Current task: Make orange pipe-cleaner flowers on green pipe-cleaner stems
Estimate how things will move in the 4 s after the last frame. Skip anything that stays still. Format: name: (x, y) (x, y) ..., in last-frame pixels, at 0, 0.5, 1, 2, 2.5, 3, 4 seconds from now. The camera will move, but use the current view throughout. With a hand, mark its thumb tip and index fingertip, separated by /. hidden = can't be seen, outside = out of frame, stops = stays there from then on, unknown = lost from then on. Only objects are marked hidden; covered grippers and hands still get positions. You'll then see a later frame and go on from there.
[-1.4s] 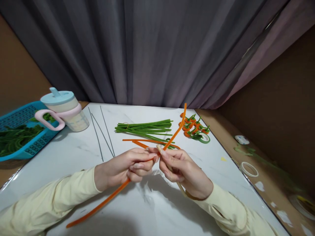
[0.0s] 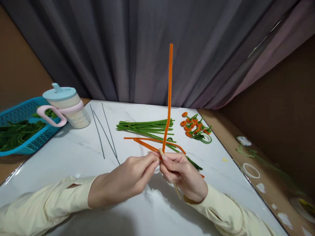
long orange pipe cleaner: (168, 121) (179, 122) (144, 177) (148, 189) (148, 189) (148, 189) (186, 206)
wooden stick: (171, 176) (166, 160) (159, 142) (166, 146) stops
green pipe-cleaner leaf: (194, 164) hidden hidden (206, 173) (231, 172) (233, 167) (233, 167)
left hand: (156, 164)/(158, 172) (146, 154)/(148, 161) (149, 183)/(152, 185) unknown
right hand: (161, 155)/(166, 175) (163, 161)/(152, 148) (162, 143)/(160, 143) (211, 176)/(209, 174) (240, 180)/(238, 170) (226, 186)/(217, 173) (190, 213)/(184, 218)

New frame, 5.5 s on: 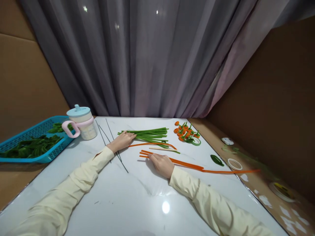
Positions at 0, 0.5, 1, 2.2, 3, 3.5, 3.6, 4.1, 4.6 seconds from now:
long orange pipe cleaner: (204, 171) (209, 170) (221, 155) (221, 127) (146, 132) (142, 127) (141, 118) (146, 112) (147, 111)
wooden stick: (161, 149) (161, 149) (161, 149) (158, 140) (193, 164) (164, 145) (166, 145) (166, 142) (171, 143)
bent orange pipe cleaner: (153, 144) (153, 144) (157, 146) (153, 149) (156, 151) stops
single green pipe-cleaner stem: (143, 138) (138, 142) (137, 142) hidden hidden hidden hidden hidden hidden
left hand: (131, 138)/(136, 138) (145, 147)/(150, 150) (156, 146)/(155, 148) (146, 146)/(151, 146) (165, 145)/(162, 162) (159, 141)/(163, 150) (160, 143)/(161, 152) (160, 141)/(161, 147) (160, 141)/(159, 147)
right hand: (152, 160)/(149, 158) (153, 156)/(151, 152) (175, 140)/(171, 142) (227, 103)/(221, 97) (166, 147)/(147, 148) (171, 150)/(150, 134) (180, 148)/(159, 145) (164, 143)/(171, 149) (158, 146)/(170, 149)

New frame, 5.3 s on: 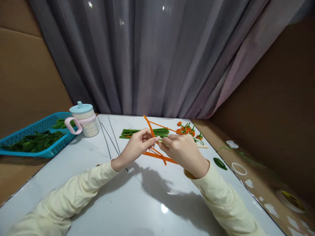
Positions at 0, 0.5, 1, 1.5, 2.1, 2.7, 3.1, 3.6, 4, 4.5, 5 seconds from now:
long orange pipe cleaner: (146, 118) (153, 111) (171, 102) (158, 116) (170, 135) (150, 136) (169, 135) (196, 144) (193, 137) (155, 135) (154, 138)
wooden stick: (181, 144) (178, 144) (178, 147) (181, 146) (179, 148) (172, 138) (171, 129) (174, 142) (179, 163) (180, 142) (183, 150)
left hand: (161, 138)/(155, 141) (158, 139)/(155, 134) (153, 144)/(157, 142) (158, 143)/(162, 140) (155, 144)/(158, 143) (149, 135)/(153, 135) (146, 124)/(145, 130) (152, 135)/(152, 139) (154, 137)/(151, 146) (155, 131)/(153, 139) (155, 134)/(151, 129)
right hand: (164, 140)/(170, 149) (160, 139)/(167, 147) (159, 141)/(167, 151) (161, 140)/(170, 149) (159, 142)/(167, 152) (153, 140)/(157, 138) (144, 141)/(145, 138) (165, 138)/(160, 144) (168, 137)/(159, 143) (164, 136)/(160, 142) (157, 138)/(160, 147)

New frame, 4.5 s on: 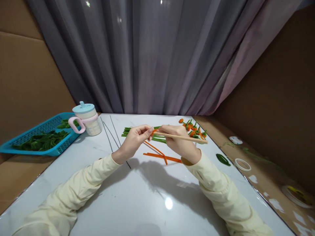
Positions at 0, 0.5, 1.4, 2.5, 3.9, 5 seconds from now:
long orange pipe cleaner: (155, 132) (154, 135) (196, 142) (156, 136) (161, 134) (146, 134)
wooden stick: (180, 138) (183, 146) hidden (182, 153) (180, 149) (164, 133)
left hand: (154, 128)/(153, 136) (155, 131)/(150, 126) unknown
right hand: (164, 133)/(161, 139) (157, 135)/(160, 144) (154, 153)/(155, 162) (161, 132)/(167, 141) (161, 129)/(169, 140) (146, 136)/(148, 146)

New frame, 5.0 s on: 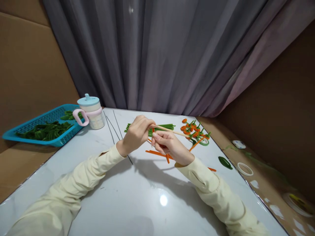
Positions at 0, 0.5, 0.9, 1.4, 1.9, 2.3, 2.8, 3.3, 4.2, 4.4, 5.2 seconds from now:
long orange pipe cleaner: (154, 131) (158, 134) (158, 132) (161, 137) (159, 133) (170, 163) (157, 130) (159, 132) (157, 130) (159, 132) (166, 167)
wooden stick: (172, 132) (173, 149) (183, 145) (184, 156) (188, 143) (176, 136) (161, 133) (192, 145) (161, 133) (174, 149) (165, 134)
left hand: (153, 124)/(155, 128) (154, 129)/(154, 136) (160, 126)/(156, 133) (161, 130)/(156, 139) (159, 127)/(158, 134) (152, 126)/(159, 131) (149, 126)/(155, 131) (161, 127)/(158, 135) (145, 125)/(155, 129) (152, 127)/(155, 134) (153, 129)/(158, 132)
right hand: (153, 133)/(154, 144) (171, 137)/(166, 140) (163, 132)/(167, 140) (174, 134)/(165, 141) (160, 132)/(163, 140) (155, 135)/(155, 140) (168, 138)/(165, 142) (165, 131)/(170, 141) (165, 137)/(163, 142) (174, 135)/(170, 137) (153, 137)/(154, 141)

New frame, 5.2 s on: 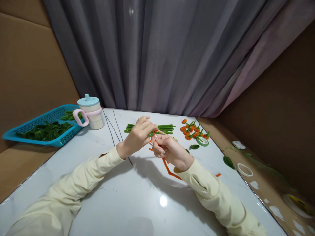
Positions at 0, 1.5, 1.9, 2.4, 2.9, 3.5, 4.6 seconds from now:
long orange pipe cleaner: (166, 167) (159, 133) (160, 135) (162, 145) (160, 135) (159, 130) (163, 135)
wooden stick: (165, 134) (169, 141) (185, 147) (173, 125) (166, 141) (184, 137) (172, 144)
left hand: (154, 129)/(158, 133) (162, 128)/(157, 134) (166, 128)/(163, 131) (156, 127)/(160, 127) (155, 131)/(155, 138) (161, 123)/(160, 126) (155, 131)/(159, 138)
right hand: (153, 138)/(155, 141) (162, 133)/(166, 142) (160, 135)/(164, 144) (157, 131)/(155, 139) (173, 141)/(166, 142) (164, 130)/(167, 140) (177, 138)/(170, 141)

